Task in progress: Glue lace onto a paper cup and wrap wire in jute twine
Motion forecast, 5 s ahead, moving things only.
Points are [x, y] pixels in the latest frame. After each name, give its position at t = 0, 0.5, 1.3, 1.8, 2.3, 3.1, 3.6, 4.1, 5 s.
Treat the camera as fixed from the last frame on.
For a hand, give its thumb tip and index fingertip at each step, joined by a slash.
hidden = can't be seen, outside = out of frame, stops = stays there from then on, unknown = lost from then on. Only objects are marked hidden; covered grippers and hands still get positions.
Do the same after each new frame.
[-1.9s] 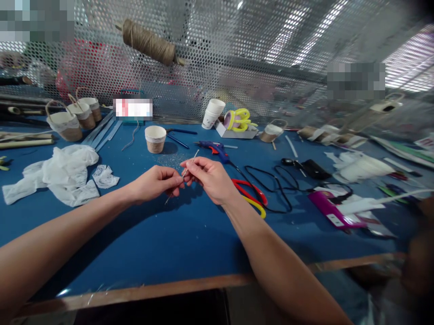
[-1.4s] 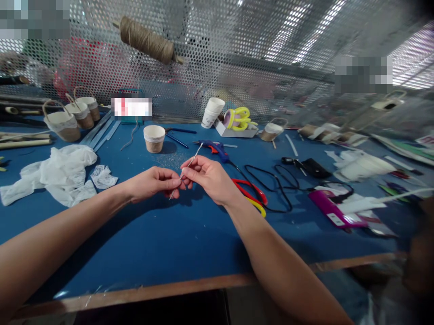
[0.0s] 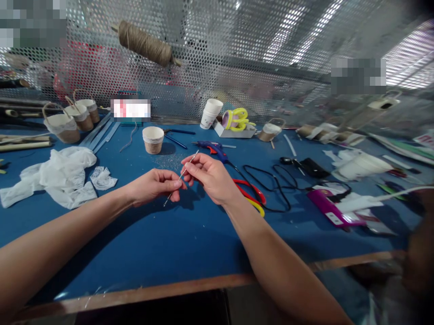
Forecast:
thin metal wire: [181, 178] [182, 177] [175, 181] [171, 187] [164, 169] [159, 165] [155, 165] [157, 163] [142, 194]
blue-handled pliers: [174, 135] [174, 135] [174, 135] [174, 135] [174, 135] [174, 135] [167, 136] [167, 144] [166, 176]
left hand: [238, 184]/[235, 189] [237, 184]/[231, 197] [235, 176]/[230, 187] [234, 177]/[231, 183] [221, 155]/[217, 159] [227, 168]/[219, 169] [214, 162]/[219, 165] [214, 160]/[218, 164] [226, 186]/[222, 192]
right hand: [235, 165]/[235, 165] [232, 174]/[233, 170] [234, 163]/[237, 171] [234, 165]/[237, 175] [225, 171]/[226, 181] [227, 185]/[228, 190] [226, 138]/[228, 138] unknown

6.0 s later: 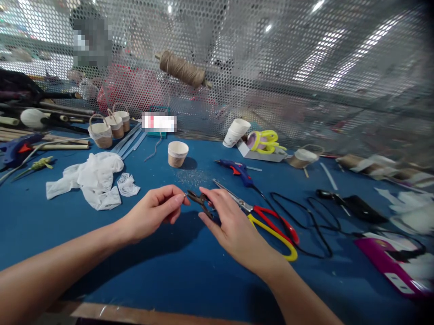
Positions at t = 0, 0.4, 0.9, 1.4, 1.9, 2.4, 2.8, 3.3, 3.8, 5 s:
thin metal wire: [171, 207] [167, 210] [160, 224] [166, 214] [169, 213] [163, 219] [167, 217] [166, 216] [169, 213] [162, 218]
blue-handled pliers: [205, 204] [204, 207] [201, 216] [202, 211] [204, 212] [205, 211] stops
left hand: [238, 194]/[237, 207] [235, 201]/[237, 209] [237, 208]/[237, 224] [235, 203]/[237, 217] [235, 201]/[233, 218] [239, 204]/[238, 217] [242, 203]/[239, 215] [240, 201]/[238, 212] [238, 201]/[236, 215] [236, 198]/[241, 213]
right hand: [252, 213]/[248, 191] [249, 214]/[245, 199] [248, 220]/[241, 209] [247, 217]/[244, 205] [248, 217]/[245, 208] [250, 218]/[246, 204] [251, 218]/[248, 206] [249, 219]/[246, 202] [251, 219]/[248, 207] [251, 218]/[247, 208]

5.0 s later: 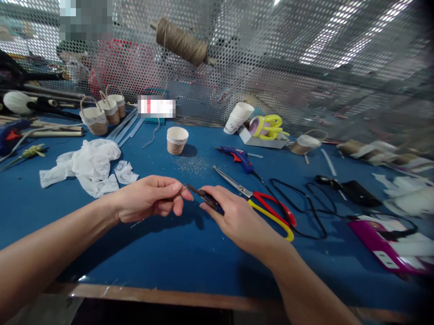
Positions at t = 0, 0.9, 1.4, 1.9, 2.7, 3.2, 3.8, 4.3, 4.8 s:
thin metal wire: [160, 205] [166, 201] [158, 204] [164, 200] [166, 197] [168, 198] [165, 198] [160, 202] [163, 200]
left hand: [237, 184]/[241, 199] [236, 189]/[232, 203] [237, 185]/[238, 197] [238, 187]/[237, 196] [238, 185]/[235, 195] [235, 186]/[233, 197] [237, 185]/[235, 196] [236, 184]/[237, 195] [237, 184]/[236, 191]

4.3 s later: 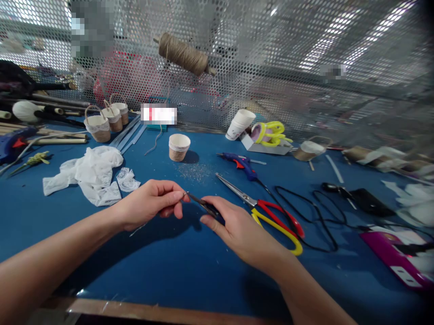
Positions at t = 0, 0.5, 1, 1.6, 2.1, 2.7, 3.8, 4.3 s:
thin metal wire: [160, 212] [164, 209] [164, 213] [165, 210] [164, 207] [170, 202] [206, 202] [209, 203]
blue-handled pliers: [207, 207] [209, 204] [206, 203] [208, 197] [212, 133] [207, 140] [202, 138] [202, 138]
jute twine strand: [156, 139] [156, 139] [156, 139] [156, 139] [156, 139] [156, 139] [146, 136] [146, 91]
left hand: [238, 193]/[239, 204] [238, 193]/[238, 200] [241, 196]/[237, 202] [241, 196]/[240, 204] [238, 189]/[236, 193] [234, 180]/[231, 187] [208, 150]/[207, 146] [222, 143]/[223, 150]
right hand: [251, 213]/[248, 203] [253, 211]/[248, 196] [250, 213]/[247, 197] [255, 204]/[252, 190] [263, 134]/[267, 135] [251, 137]/[250, 134] [260, 188]/[254, 188] [263, 189]/[256, 192]

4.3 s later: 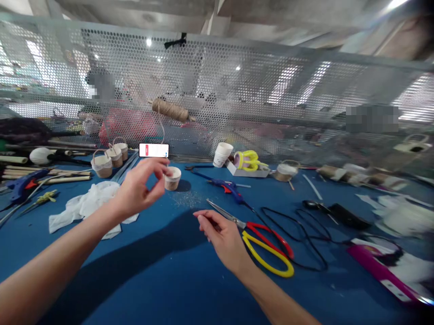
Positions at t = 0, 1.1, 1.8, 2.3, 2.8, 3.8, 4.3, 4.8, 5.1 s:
thin metal wire: [205, 230] [189, 233] [185, 231] [179, 230] [181, 230] [182, 224] stops
blue hot glue gun: [229, 188] [229, 188] [227, 191] [232, 180] [237, 211] [245, 235] stops
jute twine strand: [163, 149] [166, 191] [165, 194] [166, 194] [175, 190] stops
left hand: [214, 179]/[215, 184] [244, 232]/[236, 237] [231, 229]/[236, 243] [232, 230]/[229, 241] [233, 226]/[235, 234] [226, 220]/[229, 233] stops
right hand: [250, 214]/[246, 218] [244, 233]/[231, 216] [275, 191]/[279, 189] [280, 194]/[277, 189] [265, 219]/[257, 220] [271, 237]/[256, 233] [276, 232]/[259, 234] stops

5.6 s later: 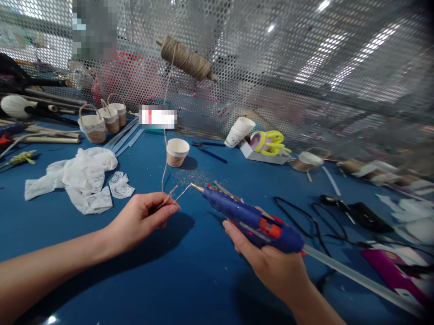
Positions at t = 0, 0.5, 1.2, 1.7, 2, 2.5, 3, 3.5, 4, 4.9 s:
blue hot glue gun: [250, 219] [251, 220] [252, 222] [251, 222] [250, 223] [252, 225] [252, 225] [247, 226] [248, 226] [256, 181]
jute twine strand: [167, 158] [167, 158] [167, 159] [166, 158] [166, 158] [165, 158] [166, 158] [166, 157] [165, 159] [158, 156]
right hand: [286, 227]/[267, 221] [282, 220]/[276, 222] [281, 222]/[280, 223] [283, 222]/[278, 223] [283, 222]/[276, 223] [280, 222]/[277, 221] [280, 222]/[276, 220] [278, 226]/[271, 224] [279, 226]/[272, 224] [297, 189]/[300, 203]

